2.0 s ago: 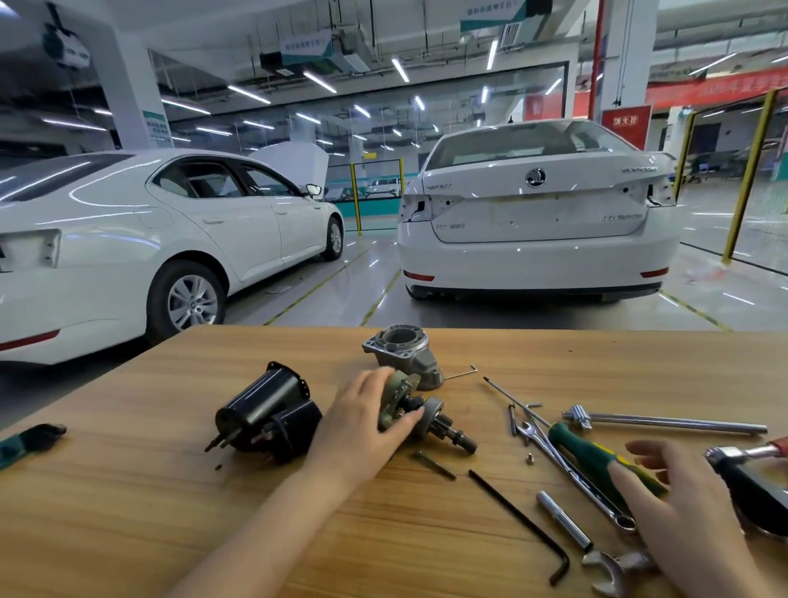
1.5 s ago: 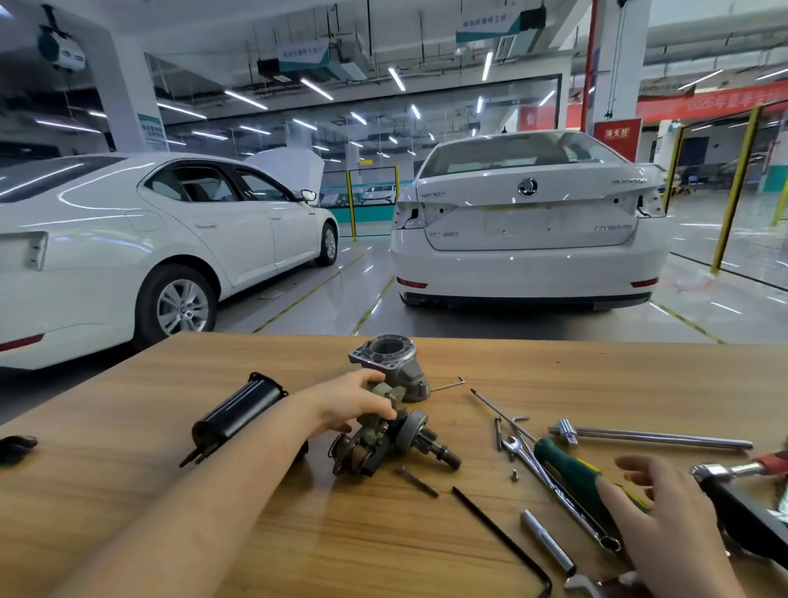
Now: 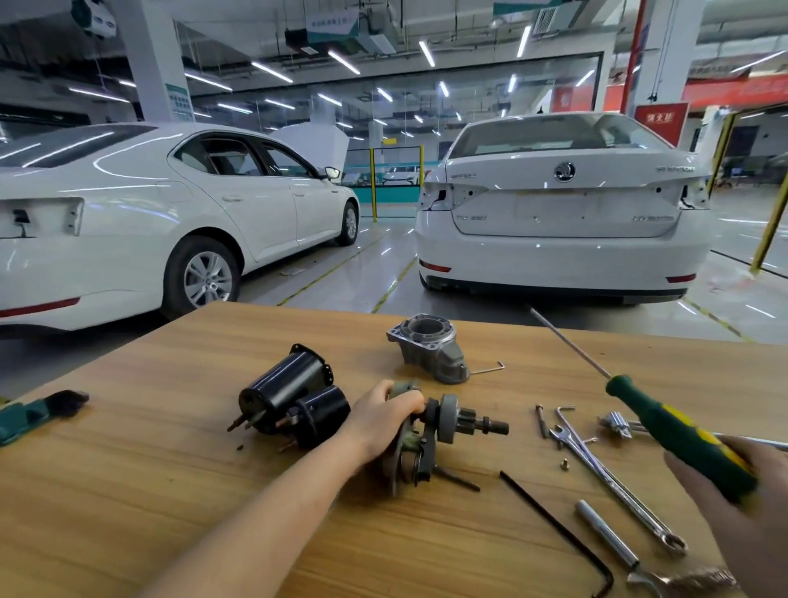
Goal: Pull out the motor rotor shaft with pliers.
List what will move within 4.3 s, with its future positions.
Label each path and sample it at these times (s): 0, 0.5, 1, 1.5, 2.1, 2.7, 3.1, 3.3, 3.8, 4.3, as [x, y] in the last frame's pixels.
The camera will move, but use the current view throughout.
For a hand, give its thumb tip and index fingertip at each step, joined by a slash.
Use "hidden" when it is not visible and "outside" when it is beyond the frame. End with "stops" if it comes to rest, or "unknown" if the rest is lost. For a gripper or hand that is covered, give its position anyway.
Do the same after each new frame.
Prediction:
starter drive gear shaft with metal plate: [427, 429] [425, 433] [429, 430] [423, 428] [412, 409] [376, 382] [373, 383] [382, 381] [411, 391] [403, 390]
green and yellow screwdriver: [659, 419] [587, 402] [432, 366] [417, 365] [530, 454] [562, 467] [592, 479] stops
black shift fork with plunger: [424, 456] [414, 457] [413, 457] [408, 458] [395, 439] [354, 410] [347, 413] [366, 416] [395, 440] [401, 429]
long steel bolt: [458, 480] [458, 480] [458, 480] [420, 491] [492, 504] [492, 504] hidden hidden hidden hidden
left hand: [425, 401]/[420, 402] [417, 400]/[419, 398] [415, 394]/[413, 398] [404, 393]/[410, 397] [391, 383]/[386, 399] [357, 363]/[388, 377] [355, 360]/[390, 380] [362, 361]/[367, 377] [380, 382]/[390, 373] [379, 379]/[384, 376]

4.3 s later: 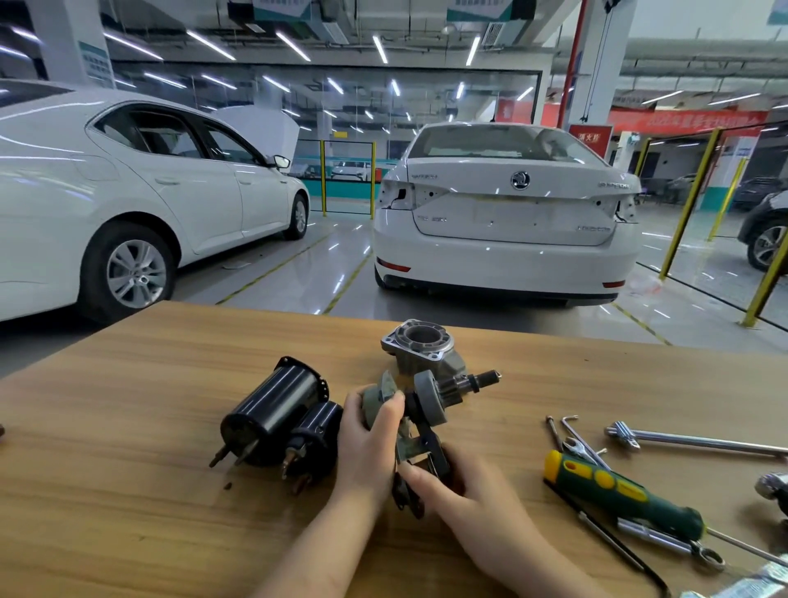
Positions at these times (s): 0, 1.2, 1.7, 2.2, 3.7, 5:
starter drive gear shaft with metal plate: [415, 407] [448, 396] [450, 401] [471, 409] [449, 401] [456, 411]
black shift fork with plunger: [431, 456] [500, 438] [499, 436] [516, 434] [496, 435] [484, 467]
left hand: [401, 399]/[400, 394] [435, 408]/[436, 407] [449, 408]/[444, 404] [492, 453]/[482, 433] [474, 452]/[433, 380] [472, 431]/[445, 388]
right hand: [402, 466]/[399, 454] [476, 426]/[467, 446] [478, 422]/[466, 444] [489, 417]/[485, 448] [482, 431]/[466, 459] [461, 419]/[455, 451]

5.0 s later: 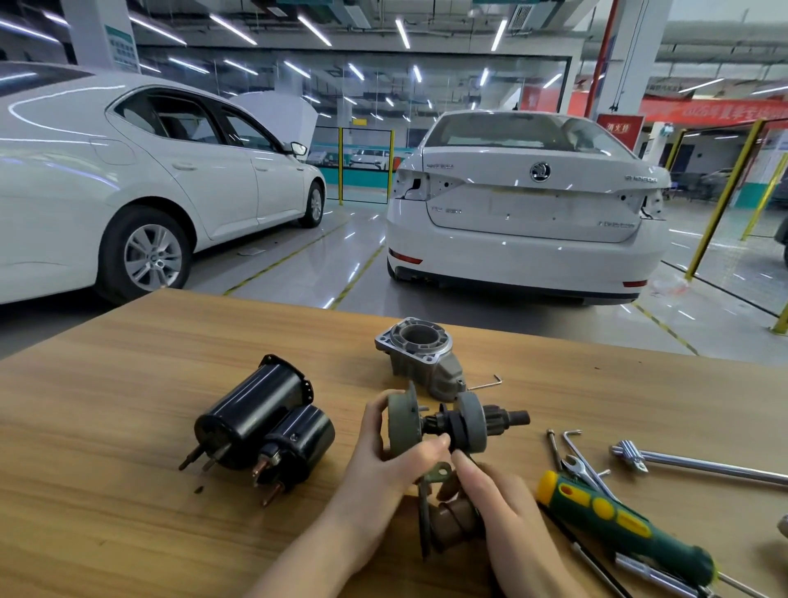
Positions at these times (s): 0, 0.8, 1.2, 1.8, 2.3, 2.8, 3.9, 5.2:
starter drive gear shaft with metal plate: [437, 428] [449, 458] [407, 453] [390, 450] [404, 466] [401, 470] [396, 480] [396, 480]
black shift fork with plunger: [458, 499] [464, 515] [439, 500] [482, 458] [478, 462] [514, 447] [501, 464] [501, 464]
left hand: [453, 451]/[430, 399] [519, 488]/[489, 430] [458, 431]/[437, 428] [416, 415]/[406, 429] [425, 426]/[420, 443] [416, 420]/[410, 439] [433, 415]/[373, 360] [427, 454]/[376, 348]
right hand: [443, 436]/[433, 472] [427, 485]/[427, 477] [417, 470]/[413, 472] [457, 438]/[472, 467] [452, 434]/[468, 459] [491, 418]/[513, 439] outside [482, 459]/[515, 410]

